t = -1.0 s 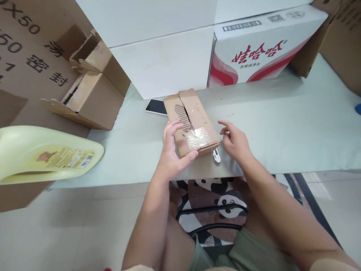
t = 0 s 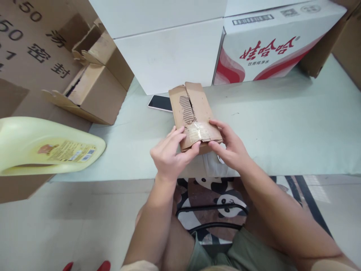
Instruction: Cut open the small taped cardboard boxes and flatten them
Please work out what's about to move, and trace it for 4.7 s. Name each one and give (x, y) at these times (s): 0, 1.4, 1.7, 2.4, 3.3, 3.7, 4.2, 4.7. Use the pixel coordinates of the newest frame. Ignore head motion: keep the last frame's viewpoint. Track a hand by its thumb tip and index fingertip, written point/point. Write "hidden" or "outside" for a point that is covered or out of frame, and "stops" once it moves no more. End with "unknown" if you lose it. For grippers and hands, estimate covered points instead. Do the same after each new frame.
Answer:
small cardboard box with torn patch: (195, 117) (197, 118) (201, 114) (194, 117) (193, 116) (194, 117) (199, 116) (199, 116)
white utility knife: (221, 160) (221, 160) (221, 160) (219, 152) (269, 128) (265, 124) (264, 148) (249, 157)
left hand: (197, 142)/(188, 138) (220, 146)/(205, 126) (219, 145)/(208, 127) (198, 141)/(187, 128) (200, 143)/(189, 129) (201, 143)/(189, 129) (212, 147)/(200, 131) (210, 146)/(200, 132)
right hand: (207, 143)/(207, 123) (219, 138)/(214, 124) (216, 137)/(217, 127) (218, 144)/(219, 140) (263, 117)/(243, 128) (242, 114)/(231, 121) (226, 128)/(218, 129) (219, 135)/(211, 133)

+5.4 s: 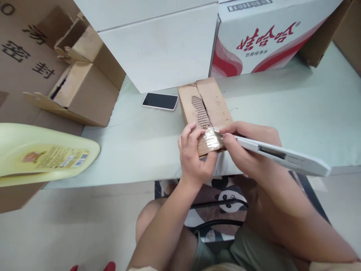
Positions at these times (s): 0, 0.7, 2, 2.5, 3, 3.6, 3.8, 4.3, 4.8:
small cardboard box with torn patch: (205, 114) (206, 116) (206, 116) (208, 114) (209, 114) (210, 115) (211, 115) (205, 114) (186, 115)
white utility knife: (274, 154) (279, 155) (280, 143) (289, 128) (286, 130) (294, 114) (299, 120) (267, 137) (243, 131)
left hand: (212, 149)/(206, 134) (215, 150)/(206, 133) (208, 144)/(205, 133) (208, 144)/(205, 133) (208, 143)/(205, 131) (205, 142)/(205, 131) (207, 142)/(203, 129) (192, 134)/(182, 120) (148, 126)/(153, 124)
right hand: (227, 136)/(221, 139) (229, 139)/(230, 144) (225, 135)/(220, 143) (238, 132)/(229, 137) (230, 133)/(225, 142) (239, 137)/(234, 148) (248, 128)/(242, 138) (238, 122)/(228, 115) (232, 122)/(234, 118)

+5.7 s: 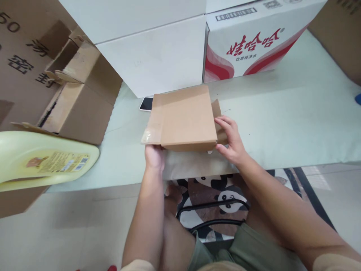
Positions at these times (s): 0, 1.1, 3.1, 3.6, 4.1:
small cardboard box with torn patch: (183, 120) (198, 126) (205, 148) outside (344, 14)
left hand: (151, 132)/(159, 129) (172, 140)/(168, 133) (161, 138)/(164, 136) (163, 142)/(166, 144) (164, 134)/(166, 137)
right hand: (214, 146)/(212, 119) (239, 122)/(232, 112) (244, 141)/(236, 136) outside (307, 67)/(325, 49)

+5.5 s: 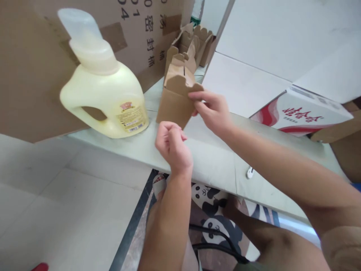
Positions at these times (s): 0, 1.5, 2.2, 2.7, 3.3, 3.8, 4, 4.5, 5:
small cardboard box with tabbed flaps: (178, 98) (275, 170) (282, 157) (272, 156) (270, 154) (270, 153) (269, 154) stops
left hand: (176, 125)/(179, 136) (245, 134)/(244, 123) (238, 132)/(235, 122) (236, 129)/(233, 125) (232, 127)/(229, 124) stops
right hand: (198, 102)/(187, 98) (273, 225)/(255, 202) (288, 182)/(301, 178) (282, 170)/(287, 158) (285, 178)/(282, 161) (286, 179)/(273, 165) (284, 179)/(270, 168) (287, 181)/(269, 173) (283, 189)/(266, 175)

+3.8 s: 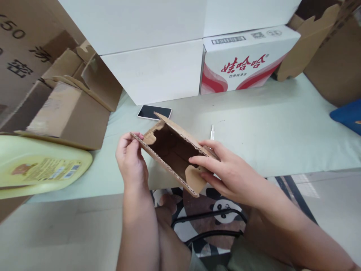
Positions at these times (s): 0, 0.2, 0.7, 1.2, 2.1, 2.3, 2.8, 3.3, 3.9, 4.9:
small cardboard box with tabbed flaps: (175, 154) (175, 154) (175, 154) (174, 154) (174, 154) (174, 154) (174, 154) (174, 153) (174, 156) (182, 166)
left hand: (139, 141)/(138, 137) (139, 140)/(138, 137) (140, 140)/(138, 137) (139, 139)/(137, 137) (139, 138)/(137, 137) (139, 139)/(137, 137) (140, 139)/(137, 137) (140, 139)/(138, 137) (137, 143)/(135, 144) (158, 142)/(153, 131)
right hand: (206, 170)/(190, 161) (204, 172)/(189, 165) (207, 173)/(190, 170) (213, 179)/(190, 173) (212, 180)/(189, 173) (213, 180)/(190, 173) (213, 181)/(190, 173) (213, 180)/(190, 173) (215, 176)/(193, 168) (205, 189)/(189, 174)

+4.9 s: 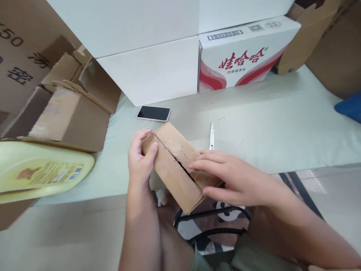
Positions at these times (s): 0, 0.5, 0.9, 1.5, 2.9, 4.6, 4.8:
white utility knife: (212, 138) (212, 138) (214, 138) (199, 150) (219, 146) (175, 165) (176, 165)
small cardboard box with tabbed flaps: (180, 166) (184, 167) (184, 167) (185, 172) (174, 172) (194, 179) hidden
left hand: (157, 143)/(151, 131) (156, 143)/(160, 137) (155, 144)/(160, 137) (161, 147)/(160, 132) (122, 149)/(126, 164) (144, 204)/(148, 207) unknown
right hand: (204, 188)/(187, 173) (207, 149)/(203, 141) (215, 146)/(214, 145) (192, 173)/(198, 158) (219, 158)/(219, 151) (195, 170)/(179, 164) (195, 171)/(180, 164)

